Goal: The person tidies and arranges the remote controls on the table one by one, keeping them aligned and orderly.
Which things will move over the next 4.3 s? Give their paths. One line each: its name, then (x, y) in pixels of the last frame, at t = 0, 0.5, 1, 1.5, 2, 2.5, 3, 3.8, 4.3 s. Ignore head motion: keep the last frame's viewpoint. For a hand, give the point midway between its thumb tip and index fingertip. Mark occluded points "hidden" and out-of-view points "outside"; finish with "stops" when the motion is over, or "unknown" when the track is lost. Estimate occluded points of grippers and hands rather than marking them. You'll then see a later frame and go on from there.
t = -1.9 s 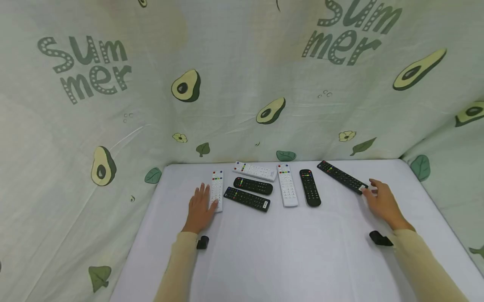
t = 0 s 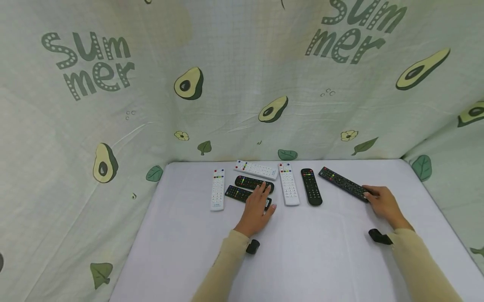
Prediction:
long black remote with red button: (345, 185) (348, 191) (350, 197) (353, 202) (355, 208) (357, 213) (361, 218) (355, 219) (324, 218)
left hand: (274, 198) (293, 202) (307, 207) (312, 207) (326, 210) (342, 216) (341, 216) (336, 212) (304, 198)
right hand: (371, 191) (376, 200) (380, 205) (382, 210) (384, 216) (387, 222) (390, 227) (384, 230) (349, 230)

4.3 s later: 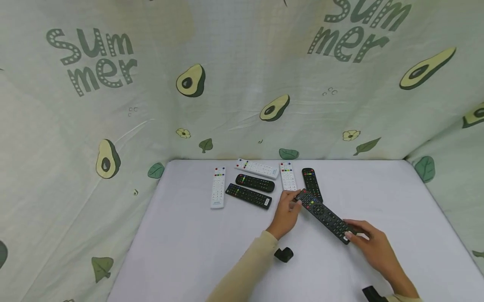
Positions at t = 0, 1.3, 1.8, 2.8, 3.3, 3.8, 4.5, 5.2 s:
long black remote with red button: (324, 217) (260, 231) (246, 232) (237, 229) stops
left hand: (304, 197) (252, 202) (239, 205) (236, 202) (238, 203) (241, 202) (272, 197) (298, 197)
right hand: (349, 230) (269, 245) (252, 247) (241, 247) (238, 245) (249, 242) (325, 202) (327, 197)

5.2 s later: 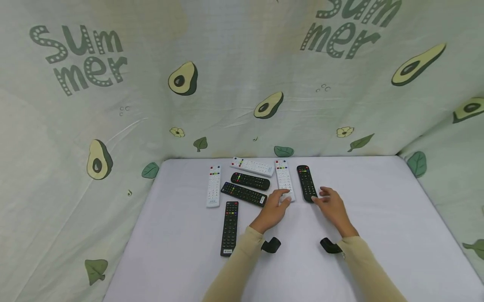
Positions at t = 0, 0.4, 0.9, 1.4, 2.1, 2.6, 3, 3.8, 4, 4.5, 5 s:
rounded black remote: (307, 184) (307, 184) (305, 184) (306, 186) (309, 192) (306, 197) (294, 209) (268, 227) (263, 229) (254, 232) (248, 230)
left hand: (293, 195) (298, 195) (299, 187) (298, 180) (299, 176) (295, 180) (281, 190) (256, 205) (252, 206) (246, 207) (246, 205)
right hand: (322, 194) (320, 195) (319, 197) (322, 201) (325, 206) (321, 211) (307, 225) (279, 243) (272, 245) (261, 247) (255, 245)

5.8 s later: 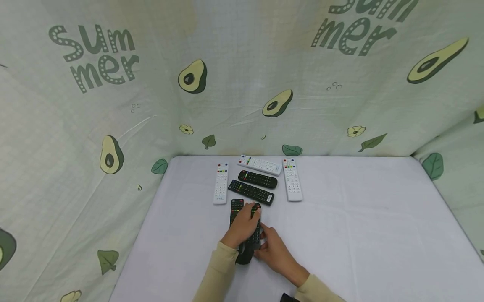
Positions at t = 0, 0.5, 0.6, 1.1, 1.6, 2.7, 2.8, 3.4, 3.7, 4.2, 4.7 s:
long white remote: (292, 180) (292, 180) (292, 180) (292, 180) (293, 180) (304, 190) (305, 191) (312, 200) (315, 205) (318, 211) (319, 214)
left hand: (258, 207) (260, 206) (261, 205) (273, 200) (284, 201) (293, 191) (294, 190) (300, 188) (300, 187) (304, 188) (305, 189)
right hand: (259, 243) (276, 229) (285, 222) (306, 196) (302, 193) (316, 204) (317, 205) (326, 214) (331, 220) (334, 227) (335, 229)

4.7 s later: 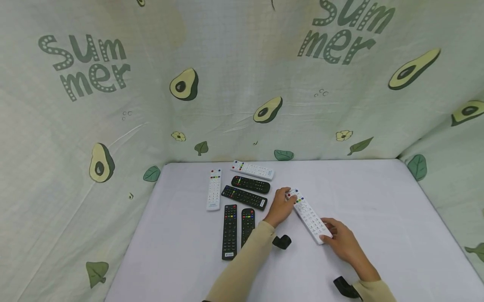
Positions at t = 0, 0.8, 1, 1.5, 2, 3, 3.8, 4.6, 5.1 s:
long white remote: (310, 216) (296, 226) (291, 232) (282, 239) (276, 241) stops
left hand: (296, 193) (283, 198) (279, 203) (274, 207) (274, 209) (278, 210) (256, 202) (232, 190) (229, 188)
right hand: (326, 230) (308, 243) (302, 249) (292, 258) (286, 261) (284, 257) (286, 250) (281, 213) (270, 201)

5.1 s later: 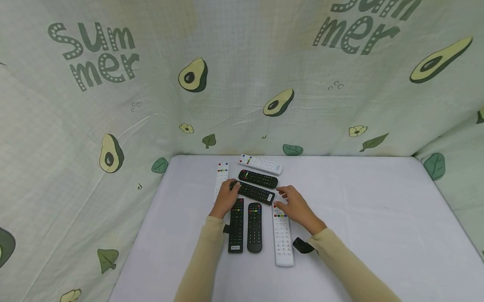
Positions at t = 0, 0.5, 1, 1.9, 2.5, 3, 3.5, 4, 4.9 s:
long black remote with blue button: (253, 192) (253, 192) (254, 193) (257, 187) (272, 192) (287, 203) (298, 210) (306, 218) (312, 226)
left hand: (237, 182) (239, 181) (240, 181) (239, 174) (251, 177) (265, 183) (277, 188) (287, 191) (300, 194)
right hand: (279, 197) (272, 197) (272, 198) (277, 192) (298, 202) (313, 214) (323, 225) (326, 237) (326, 250)

